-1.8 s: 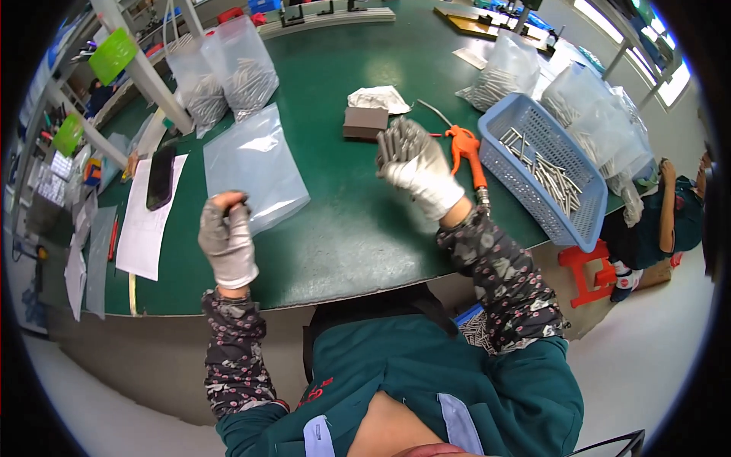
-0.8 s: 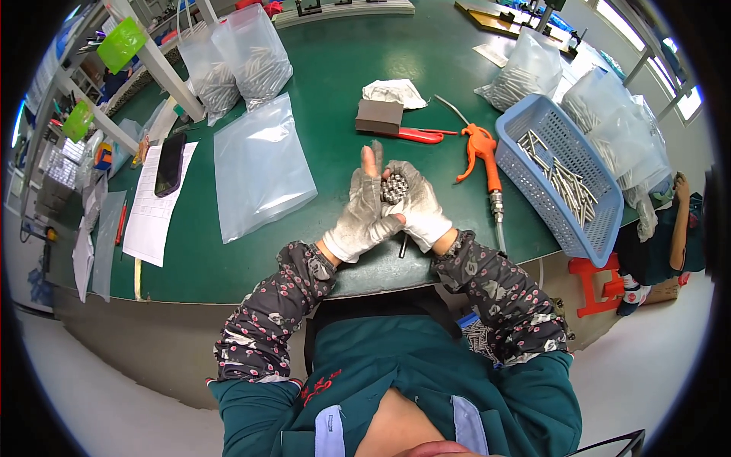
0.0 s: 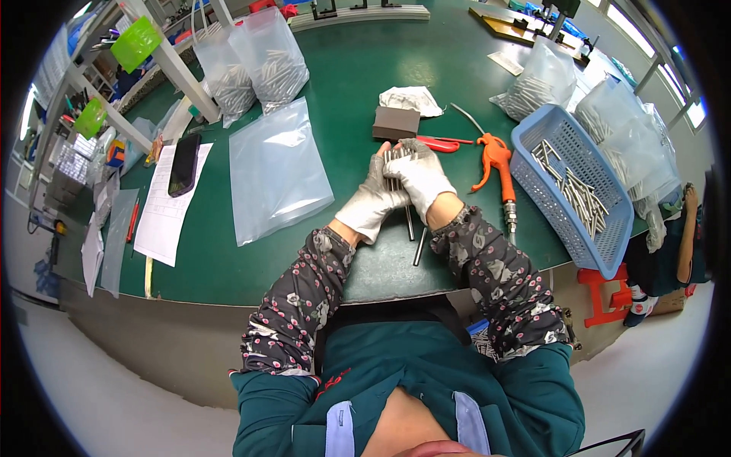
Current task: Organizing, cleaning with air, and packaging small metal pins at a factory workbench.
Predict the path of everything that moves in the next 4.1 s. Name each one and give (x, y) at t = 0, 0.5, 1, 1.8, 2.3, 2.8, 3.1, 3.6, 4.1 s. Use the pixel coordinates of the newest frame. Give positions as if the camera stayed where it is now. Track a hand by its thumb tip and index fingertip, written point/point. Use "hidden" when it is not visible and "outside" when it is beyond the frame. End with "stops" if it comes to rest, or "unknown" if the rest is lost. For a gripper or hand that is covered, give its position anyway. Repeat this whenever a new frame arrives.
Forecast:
bundle of metal pins: (395, 163) (375, 171) (354, 163) (361, 183) (354, 179) (364, 193) (364, 194) (354, 174) (364, 175)
left hand: (420, 194)/(390, 135) (389, 163)/(383, 146) (365, 158)/(367, 148) (387, 191)/(376, 149) (368, 187)/(362, 156) (380, 188)/(378, 166) (386, 196)/(383, 168) (373, 178)/(362, 160) (386, 185)/(369, 160)
right hand: (383, 165)/(389, 150) (359, 143)/(377, 155) (351, 167)/(364, 148) (367, 216)/(347, 152) (373, 215)/(361, 147) (366, 216)/(354, 160) (356, 222)/(355, 159) (416, 190)/(423, 180) (412, 224)/(417, 224)

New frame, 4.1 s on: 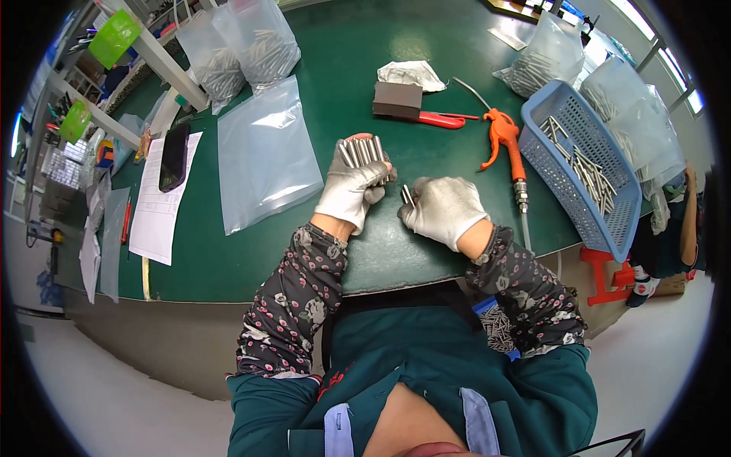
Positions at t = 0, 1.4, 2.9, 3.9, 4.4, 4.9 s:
bundle of metal pins: (363, 155) (357, 170) (358, 158) (366, 163) (344, 151) (347, 154)
left hand: (387, 166)/(367, 140) (378, 174)/(374, 143) (383, 169)/(358, 143) (387, 187)/(374, 147) (349, 155)/(349, 143) (355, 157)/(358, 137)
right hand: (416, 206)/(421, 205) (362, 207)/(343, 143) (381, 137)/(362, 169) (385, 147)/(382, 145) (378, 166)/(375, 160) (375, 177)/(367, 165)

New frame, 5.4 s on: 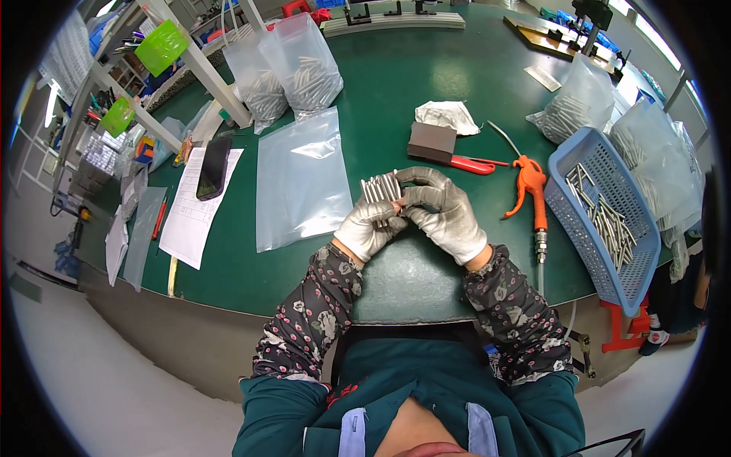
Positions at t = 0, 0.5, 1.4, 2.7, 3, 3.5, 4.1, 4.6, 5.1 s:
bundle of metal pins: (382, 193) (393, 197) (404, 198) (404, 199) (406, 196) (377, 183) (380, 188) (398, 196) (390, 210)
left hand: (392, 205)/(394, 179) (414, 214)/(402, 180) (418, 218)/(409, 177) (422, 217)/(413, 178) (422, 215)/(414, 185) (399, 190)/(385, 167) (396, 191)/(386, 166) (418, 213)/(405, 183) (408, 229)/(396, 195)
right hand: (406, 212)/(401, 203) (418, 198)/(412, 181) (420, 178)/(417, 175) (424, 183)/(420, 179) (426, 182)/(422, 174) (408, 178)/(409, 176) (404, 184)/(400, 171) (419, 199)/(414, 182) (410, 208)/(401, 200)

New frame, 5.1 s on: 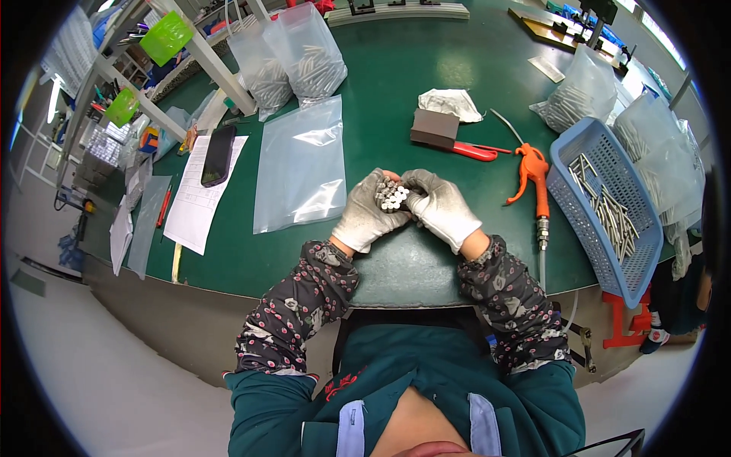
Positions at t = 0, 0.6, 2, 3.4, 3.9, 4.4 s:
bundle of metal pins: (392, 195) (399, 188) (407, 200) (401, 200) stops
left hand: (410, 215)/(398, 181) (423, 198)/(399, 149) (426, 214)/(384, 141) (415, 230)/(391, 168) (416, 223)/(399, 169) (418, 220)/(406, 169)
right hand: (412, 194)/(403, 185) (416, 189)/(411, 177) (419, 173)/(396, 172) (408, 204)/(406, 186) (405, 209)/(404, 187) (403, 211)/(400, 190)

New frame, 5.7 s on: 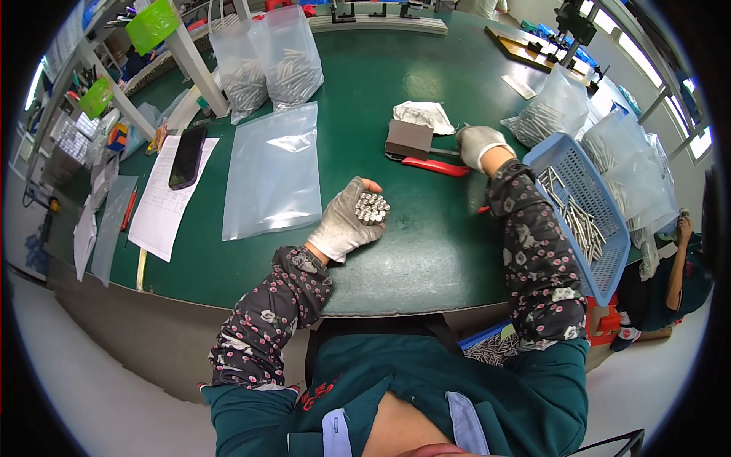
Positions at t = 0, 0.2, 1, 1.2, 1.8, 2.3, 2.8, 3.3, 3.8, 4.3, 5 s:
thin metal file with red handle: (448, 152) (463, 138) (375, 173) (377, 163) (381, 163) (386, 201) (406, 174) (382, 187) (378, 195) stops
right hand: (467, 154)/(464, 150) (490, 145)/(480, 136) (367, 205)/(384, 207) (367, 201)/(381, 206) (394, 170)/(391, 175) (396, 199)/(408, 195) (410, 173)/(424, 165) (391, 184)/(407, 175) (387, 192)/(403, 187) (385, 190)/(401, 182) (392, 195)/(405, 188)

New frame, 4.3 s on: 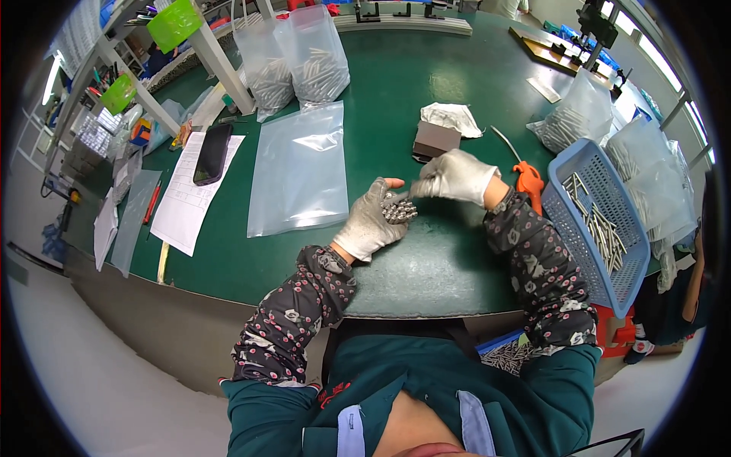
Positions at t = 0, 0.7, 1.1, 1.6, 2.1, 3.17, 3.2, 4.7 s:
thin metal file with red handle: (404, 197) (409, 198) (429, 175) (440, 180) (441, 185) (418, 180) (410, 187) (425, 207)
left hand: (406, 226)/(401, 184) (411, 227)/(405, 199) (409, 227)/(405, 197) (408, 227)/(404, 197) (409, 227)/(402, 201) (407, 229)/(403, 187) (407, 229)/(404, 188) (406, 226)/(403, 182)
right hand: (413, 192)/(428, 184) (420, 197)/(432, 191) (436, 176)/(456, 171) (445, 183)/(461, 178) (449, 186)/(466, 181) (418, 189)/(432, 181) (420, 186)/(434, 178) (435, 209)/(456, 218)

